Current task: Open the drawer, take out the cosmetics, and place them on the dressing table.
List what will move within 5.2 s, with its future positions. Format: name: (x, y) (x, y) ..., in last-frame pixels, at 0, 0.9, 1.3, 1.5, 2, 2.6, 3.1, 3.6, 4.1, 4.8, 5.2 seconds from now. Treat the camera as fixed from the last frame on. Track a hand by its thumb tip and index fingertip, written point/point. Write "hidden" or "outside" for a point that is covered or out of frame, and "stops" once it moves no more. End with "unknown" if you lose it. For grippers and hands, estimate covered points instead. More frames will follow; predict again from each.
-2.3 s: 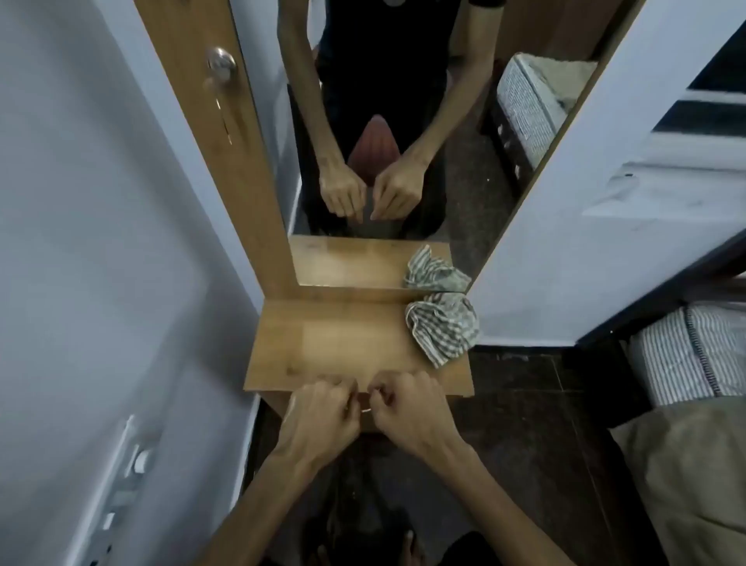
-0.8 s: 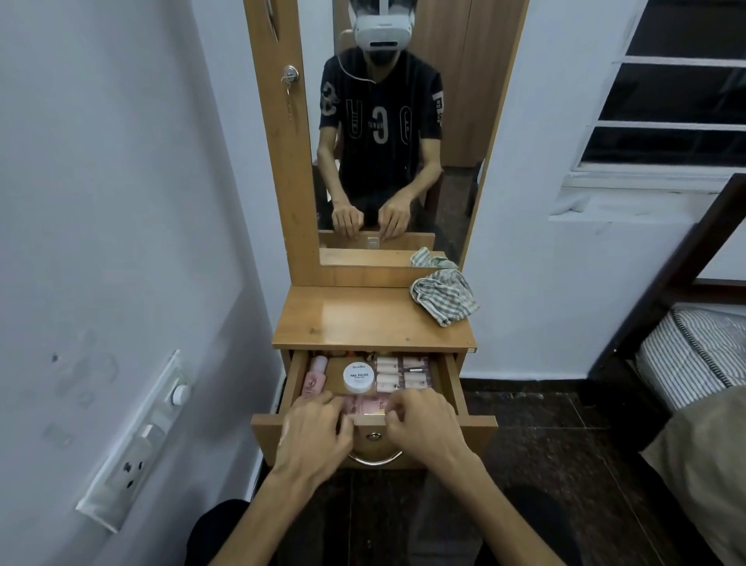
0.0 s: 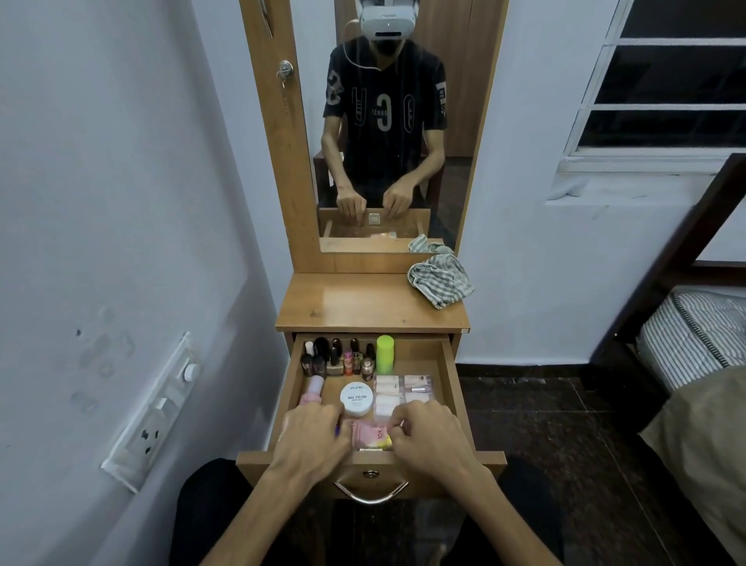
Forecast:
clear box of pink press-on nails: (403, 393) (403, 393) (400, 391) (401, 391) (400, 391) (387, 330) (323, 300) (315, 285) stops
left hand: (345, 414)/(334, 429) (378, 397)/(376, 400) (387, 397)/(379, 388) (382, 401)/(379, 392) (373, 399)/(373, 395) (353, 349)/(358, 335) (300, 315)/(298, 297) (293, 301)/(292, 284) (301, 310)/(279, 288) (359, 401)/(354, 376) (361, 398)/(363, 375)
right hand: (393, 423)/(386, 426) (413, 395)/(423, 377) (406, 401)/(426, 376) (401, 404)/(424, 380) (413, 389)/(426, 374) (410, 322)/(404, 316) (338, 300)/(344, 292) (327, 289)/(331, 284) (333, 283)/(351, 276) (376, 444)/(374, 419) (396, 440)/(392, 419)

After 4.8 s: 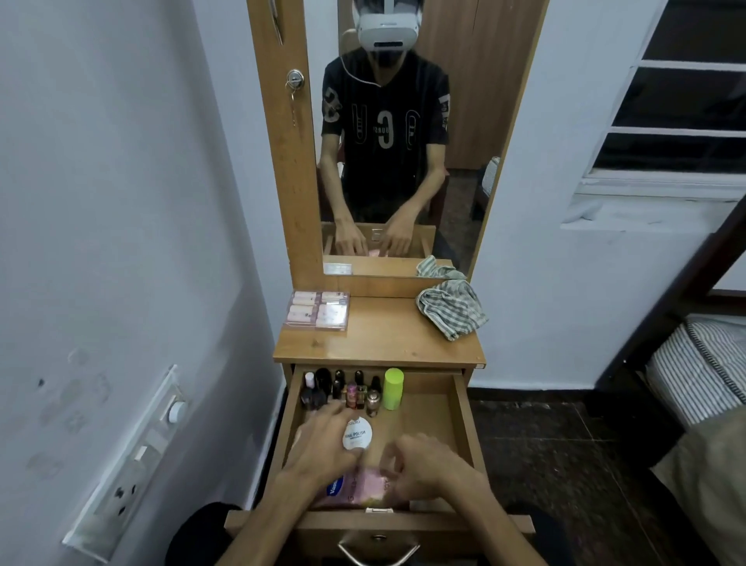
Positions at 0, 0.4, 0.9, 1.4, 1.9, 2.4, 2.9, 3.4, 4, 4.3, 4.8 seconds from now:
round white jar: (357, 434) (360, 431) (347, 390) (352, 330) (363, 321) stops
pink Vaseline tube: (364, 487) (384, 485) (415, 440) (395, 267) (368, 265) (361, 263) stops
lime green bottle: (393, 389) (393, 389) (393, 389) (393, 389) (393, 389) (393, 389) (393, 389) (392, 385) (405, 325) (389, 293) (383, 289)
left hand: (365, 446)/(359, 416) (367, 442)/(368, 413) (363, 397)/(352, 378) (368, 344)/(349, 316) (373, 322)/(364, 316) (371, 326)/(359, 316) (350, 365)/(348, 366) (359, 411)/(363, 396) (364, 368)/(363, 362) (379, 339)/(374, 325) (358, 347)/(360, 337)
right hand: (384, 499)/(381, 466) (406, 493)/(401, 466) (449, 459)/(441, 439) (377, 306)/(395, 295) (354, 294)/(376, 280) (346, 295)/(370, 283) (393, 339)/(391, 336) (384, 377)/(398, 379) (400, 315)/(414, 323) (385, 282)/(392, 287) (379, 288)/(396, 276)

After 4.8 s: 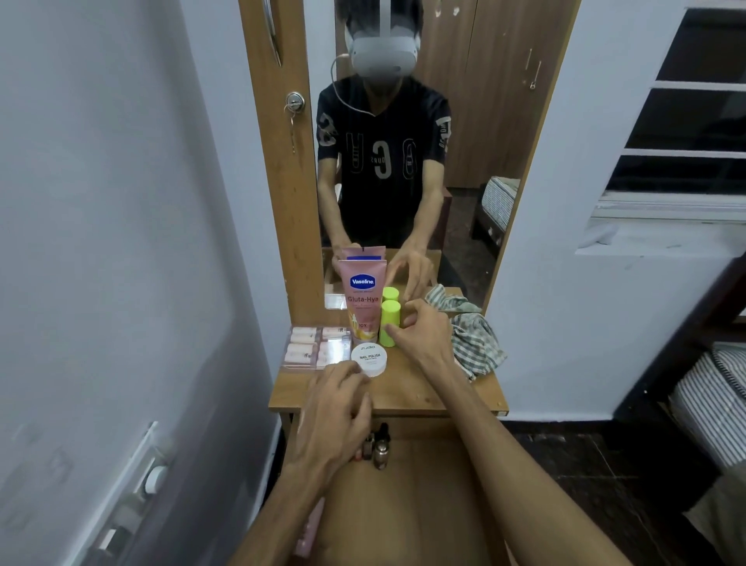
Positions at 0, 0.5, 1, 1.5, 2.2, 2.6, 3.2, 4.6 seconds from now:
small pink cosmetic tube: (357, 448) (357, 448) (355, 441) (373, 402) (396, 349) (394, 345) (391, 339) (391, 337)
rose-gold cosmetic bottle: (380, 453) (380, 453) (381, 453) (409, 442) (410, 344) (405, 339) stops
slim copper and black cosmetic tube: (367, 448) (367, 448) (367, 448) (367, 448) (367, 448) (367, 448) (367, 448) (380, 441)
left hand: (364, 395)/(367, 383) (324, 467)/(329, 457) (361, 444)/(361, 423) (361, 447)/(357, 447) (396, 335)/(393, 330) (393, 327)/(391, 324) (391, 339)/(388, 327) (358, 450)/(349, 446)
right hand: (386, 323)/(404, 310) (385, 439)/(386, 436) (378, 453)/(385, 448) (411, 433)/(421, 434) (407, 336)/(413, 335) (403, 337)/(405, 334) (413, 347)/(414, 333) (376, 437)/(380, 435)

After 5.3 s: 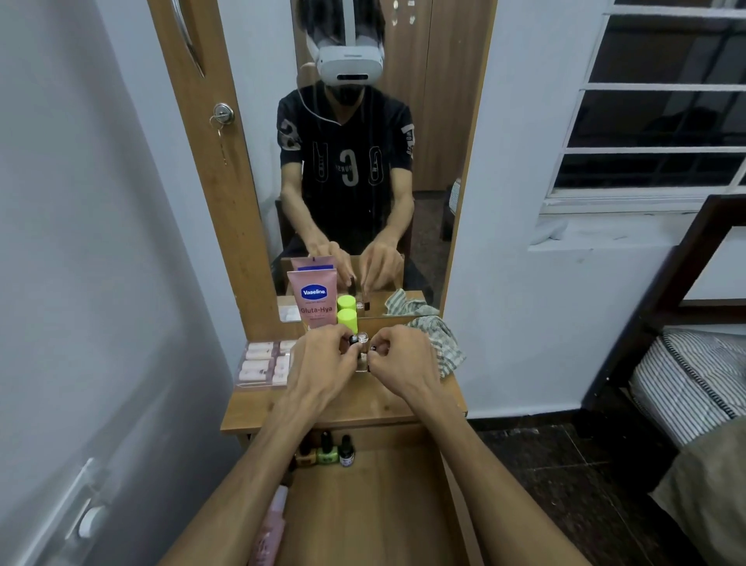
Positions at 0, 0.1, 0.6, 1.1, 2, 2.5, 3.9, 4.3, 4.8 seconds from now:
orange nail polish with black cap: (305, 453) (305, 453) (305, 453) (303, 450) (298, 446) (308, 469) (352, 365) stops
green nail polish with black cap: (328, 449) (328, 449) (328, 449) (328, 449) (327, 444) (336, 472) (361, 376) stops
left hand: (358, 342)/(355, 340) (358, 342)/(355, 339) (361, 341)/(352, 340) (315, 409)/(319, 407) (307, 449)/(302, 445) (313, 455)/(302, 457) (357, 344)/(345, 353) (304, 443)/(305, 445) (280, 472)/(273, 450)
right hand: (372, 351)/(368, 349) (371, 353)/(368, 350) (367, 357)/(364, 351) (382, 368)/(378, 357) (321, 439)/(330, 439) (333, 454)/(340, 451) (357, 364)/(364, 348) (358, 431)/(360, 436) (339, 441)/(348, 443)

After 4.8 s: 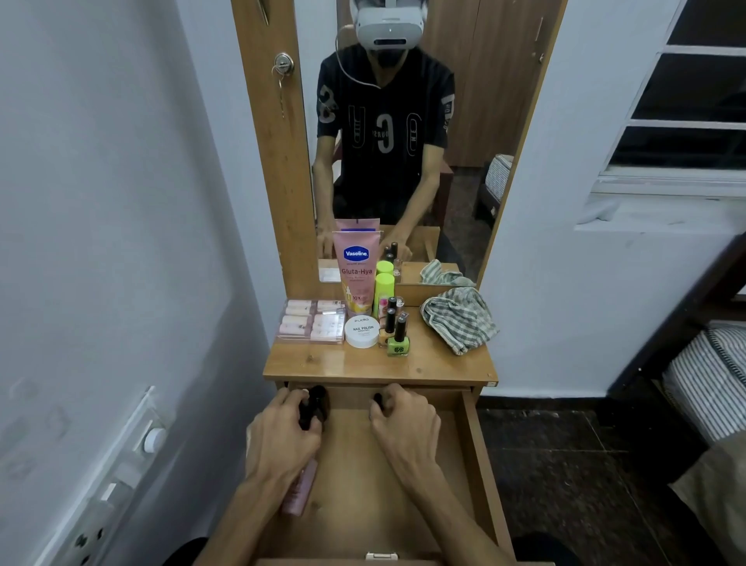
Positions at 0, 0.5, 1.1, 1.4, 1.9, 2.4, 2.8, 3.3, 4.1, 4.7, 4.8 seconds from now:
small black bottle with white label: (379, 403) (378, 409) (409, 352) (401, 354) stops
brown glitter nail polish with grey cap: (307, 415) (312, 423) (373, 344) (377, 337) (380, 340) (379, 342) (379, 342) (379, 342) hidden hidden hidden
grey glitter nail polish with grey cap: hidden hidden hidden hidden hidden hidden (300, 415) (312, 417) (360, 338) (363, 345) (363, 346)
black cylindrical bottle: (319, 401) (319, 401) (319, 401) (319, 401) (319, 401) (319, 401) (319, 400) (352, 404) (380, 345) stops
left hand: (315, 418)/(309, 398) (326, 418)/(318, 413) (381, 343)/(369, 341) (384, 333)/(377, 328) (377, 341)/(371, 324) (293, 419)/(295, 408) (308, 407)/(307, 406) (325, 420)/(314, 412) (364, 337)/(361, 326) (361, 352)/(355, 327) (347, 356)/(348, 338)
right hand: (372, 396)/(379, 400) (376, 400)/(379, 403) (409, 334)/(410, 333) (397, 333)/(402, 330) (405, 347)/(408, 336) (340, 418)/(334, 397) (315, 404)/(320, 388) (345, 408)/(353, 399) (371, 346)/(381, 338) (371, 353)/(392, 323) (373, 358)/(389, 333)

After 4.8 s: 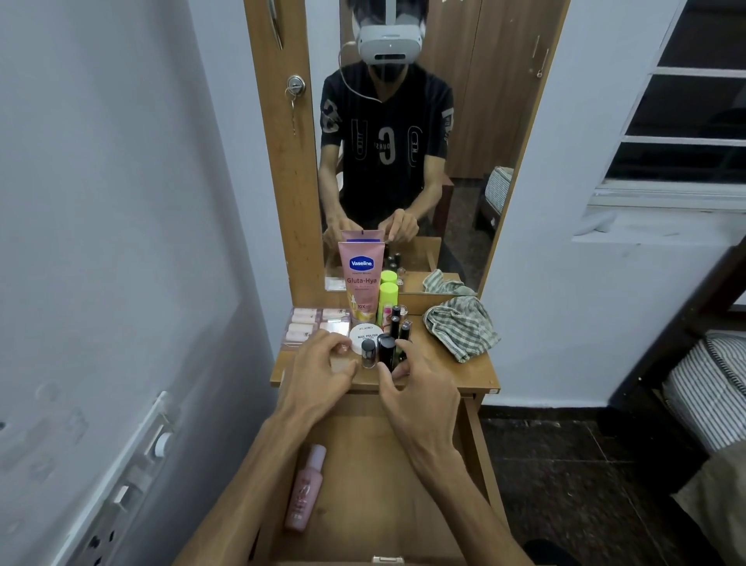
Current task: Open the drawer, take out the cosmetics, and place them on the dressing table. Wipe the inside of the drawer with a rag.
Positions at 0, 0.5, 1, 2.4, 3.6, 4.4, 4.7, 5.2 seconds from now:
dark nail polish with white cap: (310, 407) (310, 407) (309, 408) (317, 354) stops
pink bottle with pale cap: (305, 489) (305, 489) (326, 492) (342, 347) stops
green checked rag: (462, 327) (462, 327) (462, 327) (462, 327) (451, 319) (437, 418) (416, 422) (329, 429)
left hand: (353, 363)/(353, 345) (302, 427)/(309, 408) (315, 405)/(313, 409) (319, 345)/(318, 336) (382, 413)/(371, 423) (299, 445)/(293, 413) stops
right hand: (379, 364)/(394, 340) (317, 447)/(330, 449) (328, 449)/(334, 449) (339, 336)/(344, 315) (447, 339)/(459, 307) (442, 428)/(450, 414) (418, 422)/(427, 419) (328, 449)/(335, 431)

